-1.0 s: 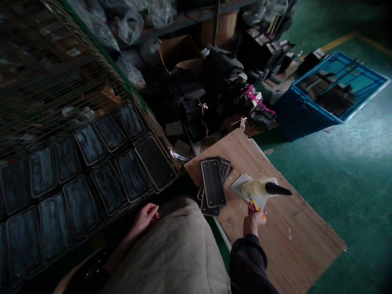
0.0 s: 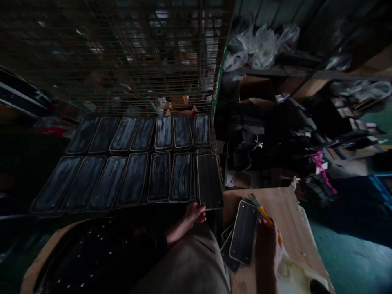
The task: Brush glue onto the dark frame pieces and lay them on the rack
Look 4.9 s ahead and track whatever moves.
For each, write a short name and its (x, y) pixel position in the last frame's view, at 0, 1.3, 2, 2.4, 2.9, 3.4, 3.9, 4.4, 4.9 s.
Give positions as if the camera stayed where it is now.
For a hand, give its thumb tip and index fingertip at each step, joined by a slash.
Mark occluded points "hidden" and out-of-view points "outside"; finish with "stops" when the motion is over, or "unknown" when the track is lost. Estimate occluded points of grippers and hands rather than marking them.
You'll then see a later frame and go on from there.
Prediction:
yellow-handled glue brush: (266, 217) (213, 160) (201, 190) (207, 155) (199, 190) (209, 177) (207, 166) (209, 202) (210, 194)
left hand: (208, 205)/(202, 208) (195, 197)/(191, 201) (193, 198)/(192, 201) stops
right hand: (268, 220)/(266, 213) (212, 164)/(211, 161) (202, 191)/(199, 191) (207, 158)/(206, 156) (200, 193)/(196, 191) (213, 176)/(212, 176) (209, 171)/(206, 169) (213, 205)/(209, 202) (213, 196)/(210, 194)

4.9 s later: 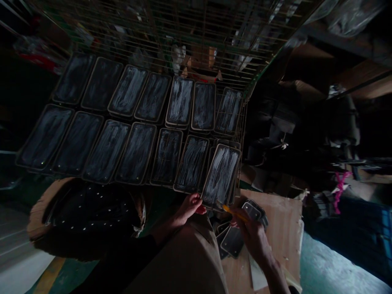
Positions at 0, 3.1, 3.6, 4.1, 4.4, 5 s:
yellow-handled glue brush: (232, 211) (242, 186) (243, 155) (245, 157) (238, 183) (235, 182)
dark rectangular frame piece: (221, 176) (165, 155) stops
left hand: (206, 199)/(202, 200) (181, 195)/(179, 197) (212, 195)/(206, 199) (215, 193)/(208, 196) stops
right hand: (237, 217)/(231, 210) (247, 198)/(245, 190) (243, 160)/(239, 154) (246, 164)/(243, 159) (240, 191)/(234, 184) (238, 181)/(234, 180)

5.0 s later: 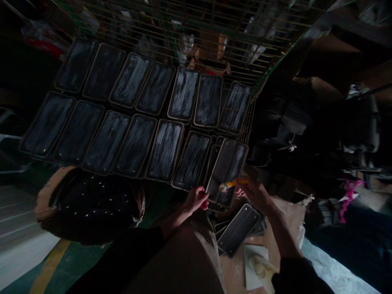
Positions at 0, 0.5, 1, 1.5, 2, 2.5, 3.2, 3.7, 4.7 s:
yellow-handled glue brush: (235, 184) (240, 156) (223, 199) (227, 187) (236, 150) (234, 157) (244, 158) (240, 189) (228, 212)
right hand: (239, 183)/(235, 182) (241, 163)/(237, 157) (229, 205)/(223, 201) (234, 186)/(231, 184) (242, 150)/(240, 150) (235, 164)/(231, 159) (247, 164)/(243, 159) (243, 200)/(238, 192) (233, 221)/(231, 214)

